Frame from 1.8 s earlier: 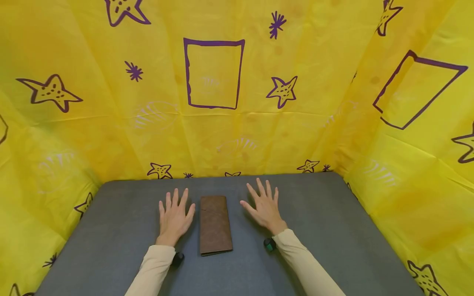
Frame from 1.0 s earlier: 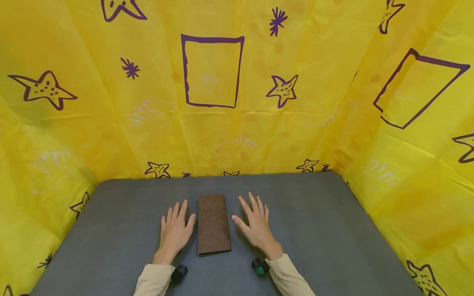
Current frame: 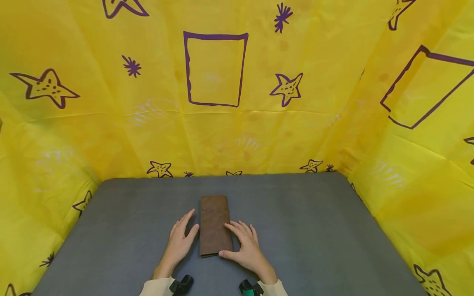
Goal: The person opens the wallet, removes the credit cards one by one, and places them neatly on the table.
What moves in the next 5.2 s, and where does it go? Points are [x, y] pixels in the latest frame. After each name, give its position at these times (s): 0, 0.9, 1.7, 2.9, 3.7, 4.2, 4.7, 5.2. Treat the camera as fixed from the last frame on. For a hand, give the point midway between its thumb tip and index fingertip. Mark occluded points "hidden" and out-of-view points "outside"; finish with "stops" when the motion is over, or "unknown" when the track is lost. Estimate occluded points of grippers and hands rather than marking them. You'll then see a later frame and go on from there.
brown leather wallet: [216, 225] [216, 225] [216, 224] [221, 223] [227, 221] [230, 222] [229, 226] [229, 229]
left hand: [193, 219] [197, 227] [200, 228] [203, 229] [203, 230] [204, 230] [203, 227] [207, 232]
right hand: [219, 241] [219, 242] [224, 237] [231, 236] [247, 221] [255, 230] [253, 236] [254, 240]

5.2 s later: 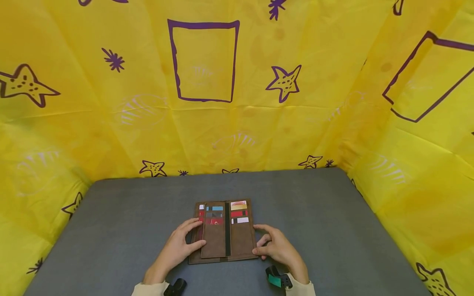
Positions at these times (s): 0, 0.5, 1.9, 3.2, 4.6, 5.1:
white card with red circle: [238, 203] [238, 203] [238, 203] [238, 203] [238, 203] [225, 201]
right hand: [250, 241] [250, 241] [250, 240] [242, 222] [239, 205] [239, 205]

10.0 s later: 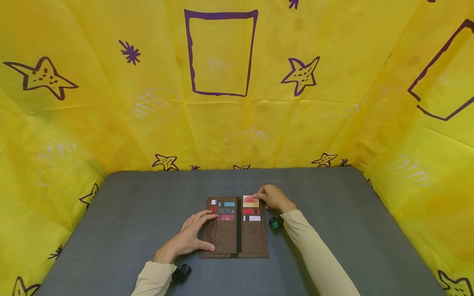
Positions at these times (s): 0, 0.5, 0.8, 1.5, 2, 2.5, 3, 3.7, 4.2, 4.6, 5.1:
white card with red circle: [250, 199] [251, 198] [251, 198] [259, 186] [272, 186] [278, 193] stops
right hand: [253, 200] [252, 199] [250, 198] [264, 180] [279, 183] [283, 188] [290, 192] [287, 194] [286, 195] [286, 195] [276, 192]

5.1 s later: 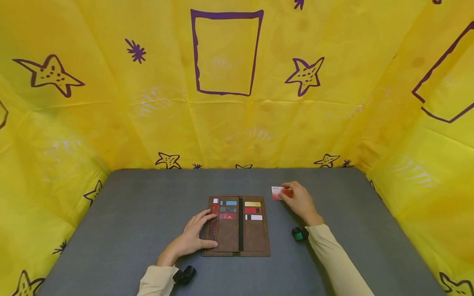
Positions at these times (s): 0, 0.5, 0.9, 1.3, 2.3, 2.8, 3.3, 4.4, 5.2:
right hand: [278, 192] [261, 202] [254, 207] stops

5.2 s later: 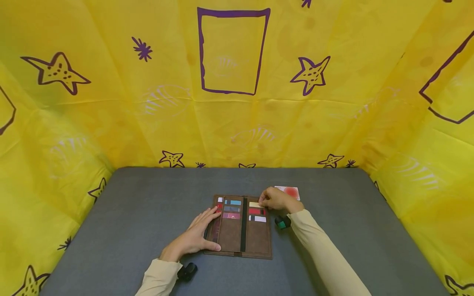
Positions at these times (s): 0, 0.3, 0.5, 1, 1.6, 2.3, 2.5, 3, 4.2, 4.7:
gold card: [256, 205] [257, 205] [256, 205] [257, 203] [257, 201] [258, 194] [262, 194] [268, 195] [282, 205] [290, 209]
right hand: [258, 207] [258, 208] [257, 208] [257, 203] [257, 199] [261, 186] [265, 187] [273, 191] [289, 203] [297, 209]

